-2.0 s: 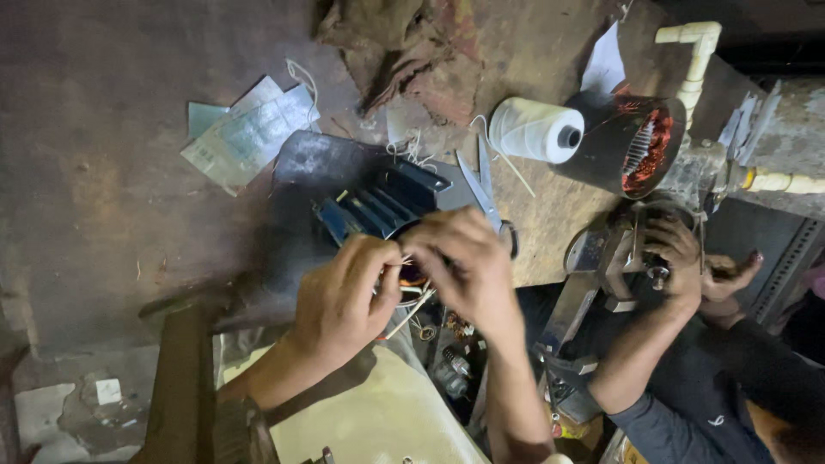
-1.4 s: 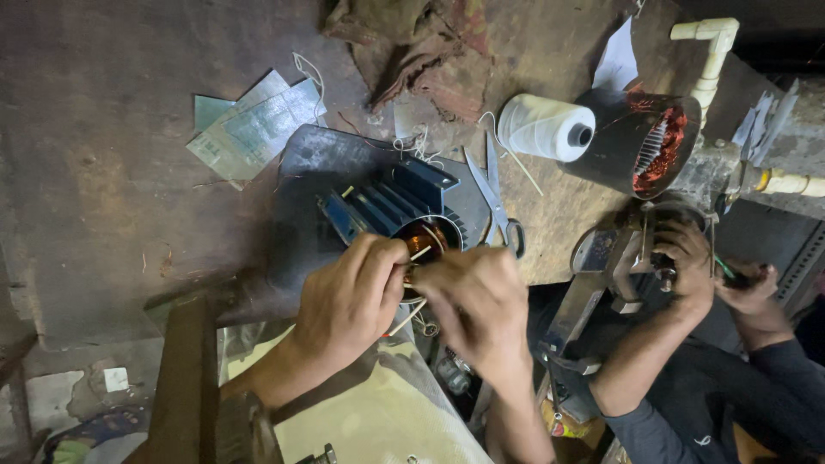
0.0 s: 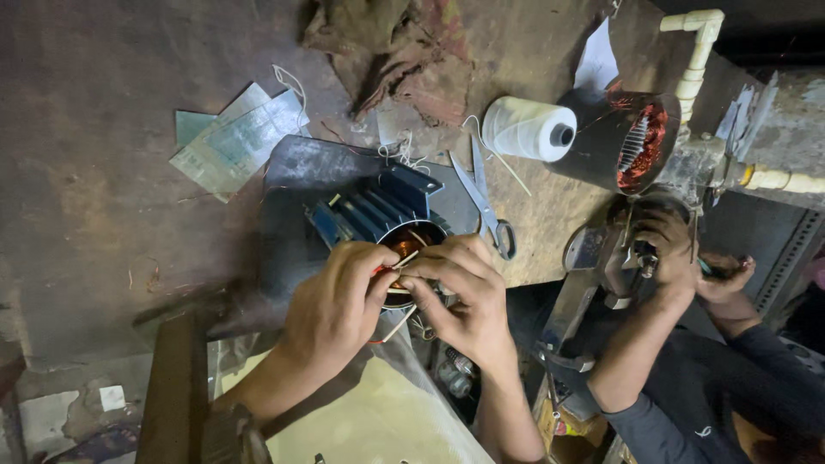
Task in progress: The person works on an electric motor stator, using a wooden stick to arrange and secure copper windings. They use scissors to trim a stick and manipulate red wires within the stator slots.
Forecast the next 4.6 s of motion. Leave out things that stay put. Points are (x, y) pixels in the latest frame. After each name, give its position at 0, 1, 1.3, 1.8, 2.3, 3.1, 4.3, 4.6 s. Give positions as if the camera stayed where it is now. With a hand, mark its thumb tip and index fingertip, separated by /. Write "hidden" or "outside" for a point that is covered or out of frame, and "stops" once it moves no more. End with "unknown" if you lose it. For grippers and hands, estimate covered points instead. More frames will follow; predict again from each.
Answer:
black-handled scissors: (487, 213) (487, 213) (487, 213) (487, 213) (487, 213) (487, 213) (491, 212) (482, 258)
red wire with white sleeves: (385, 339) (387, 332) (387, 334) (384, 339) (381, 341) (384, 330) (405, 344) (409, 348)
left hand: (394, 272)/(385, 253) (391, 275)/(387, 263) (392, 276)/(389, 263) (395, 281)/(392, 263) (395, 277)/(391, 267) (399, 277)/(397, 266) (413, 286)/(413, 279) (413, 284)/(416, 276)
right hand: (407, 286)/(411, 270) (409, 287)/(411, 273) (411, 280)/(413, 270) (411, 286)/(413, 279) (420, 279)/(420, 266) (432, 275)/(423, 261) (478, 270)/(505, 236) (474, 297)/(479, 280)

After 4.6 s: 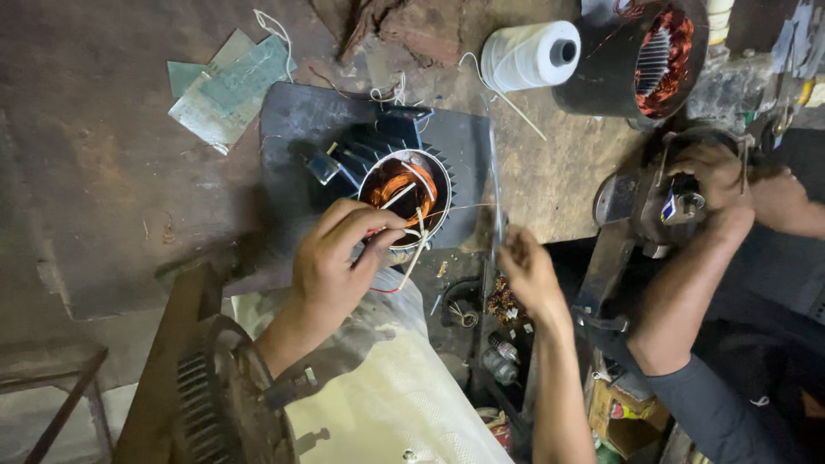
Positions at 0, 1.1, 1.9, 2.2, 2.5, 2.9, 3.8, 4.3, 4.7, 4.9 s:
black-handled scissors: (498, 219) (525, 210) (512, 185) stops
red wire with white sleeves: (392, 290) (398, 299) (406, 346) (402, 332) (449, 313) (454, 303) (439, 264) (428, 264) (425, 265) (421, 263)
left hand: (395, 226)/(395, 215) (393, 268)/(382, 235) (362, 273)/(366, 256) (372, 271)/(372, 254) (367, 270)/(368, 247) (379, 260)/(409, 239) (378, 239)/(401, 211) (380, 235)/(395, 208) stops
right hand: (486, 257)/(492, 240) (495, 263)/(523, 229) (439, 330)/(437, 299) (405, 355)/(399, 313) (425, 318)/(429, 307) (431, 296)/(441, 281) (416, 246)/(422, 235) (408, 242)/(417, 229) (406, 238)/(415, 225) (403, 240)/(410, 224)

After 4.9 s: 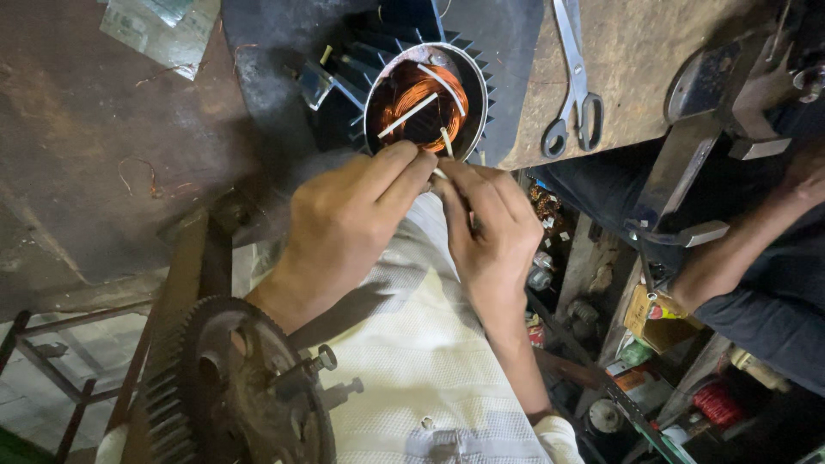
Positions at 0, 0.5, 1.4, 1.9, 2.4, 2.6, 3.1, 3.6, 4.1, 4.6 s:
red wire with white sleeves: (470, 219) (475, 201) (477, 225) (480, 229) (467, 210) (482, 222) (442, 197) (441, 197) (441, 195) (447, 194)
left hand: (411, 190)/(425, 152) (412, 187)/(414, 157) (402, 199)/(430, 165) (422, 212)/(432, 192) (420, 209)/(431, 189) (418, 202)/(424, 185) (417, 200)/(423, 187) (417, 202)/(425, 190) (419, 199)/(421, 181) (424, 197)/(427, 178)
right hand: (445, 187)/(454, 168) (440, 211)/(459, 181) (440, 209)/(459, 183) (446, 210)/(452, 197) (443, 205)/(450, 190) (438, 210)/(446, 194) (439, 206)/(442, 185) (435, 208)/(440, 187) (438, 203)/(443, 185) (437, 195)/(443, 182)

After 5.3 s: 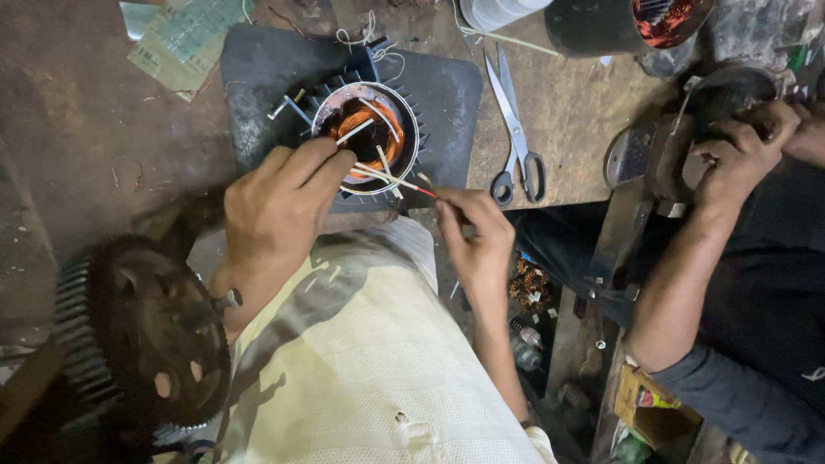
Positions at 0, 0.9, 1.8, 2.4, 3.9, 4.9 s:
red wire with white sleeves: (429, 193) (463, 236) (399, 252) (374, 241) (338, 262) (359, 238)
left hand: (337, 177)/(347, 151) (341, 214)/(335, 187) (321, 228)/(304, 199) (353, 273)/(368, 262) (347, 285)/(316, 255) (352, 253)/(341, 241)
right hand: (439, 207)/(441, 193) (457, 197)/(448, 189) (436, 212)/(427, 197) (399, 200)/(387, 183) (362, 257)/(346, 242) (367, 243)/(357, 230)

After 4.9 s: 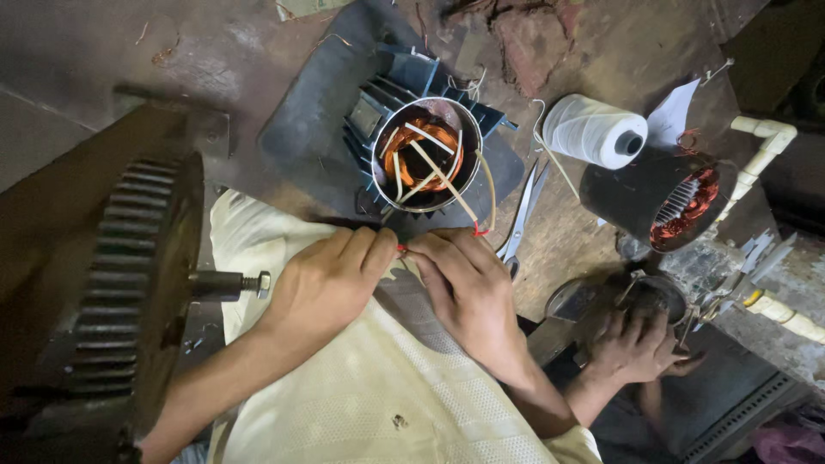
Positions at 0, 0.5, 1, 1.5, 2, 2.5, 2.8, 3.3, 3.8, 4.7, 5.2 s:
red wire with white sleeves: (404, 249) (404, 238) (415, 240) (410, 239) (403, 210) (401, 202) (400, 203) (431, 219) (447, 219) (409, 208) (408, 196)
left hand: (380, 257)/(379, 240) (389, 248)/(381, 236) (388, 252)/(387, 230) (389, 247)/(386, 233) (380, 223)/(359, 201) (390, 218)/(383, 205) (393, 203)/(384, 199) (386, 230)/(384, 206) (396, 233)/(404, 207) (390, 237)/(371, 215) (394, 208)/(383, 191)
right hand: (412, 259)/(416, 242) (418, 252)/(420, 233) (422, 257)/(428, 235) (418, 249)/(422, 233) (420, 230)/(420, 212) (404, 220)/(392, 203) (397, 217)/(391, 206) (418, 226)/(419, 214) (429, 228)/(429, 218) (418, 219)/(419, 203) (409, 202)/(406, 191)

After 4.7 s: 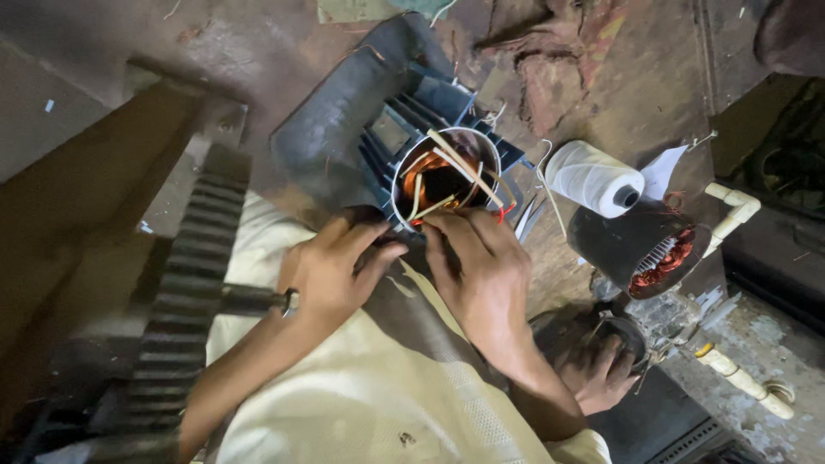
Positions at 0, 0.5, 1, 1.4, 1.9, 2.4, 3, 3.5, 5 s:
red wire with white sleeves: (420, 222) (422, 208) (416, 208) (441, 214) (421, 202) (417, 210) (409, 223) (390, 230) (378, 245)
left hand: (394, 248)/(378, 223) (403, 219)/(394, 201) (394, 219)/(379, 205) (397, 225)/(374, 218) (381, 220)/(366, 209) (379, 221)/(378, 204) (396, 226)/(389, 208) (359, 252)/(376, 230) (369, 252)/(384, 222)
right hand: (429, 233)/(434, 217) (424, 215)/(424, 203) (429, 215)/(429, 198) (481, 215)/(480, 196) (471, 233)/(463, 211) (440, 241)/(437, 222) (423, 214)/(413, 198) (430, 224)/(404, 209) (436, 207)/(405, 198)

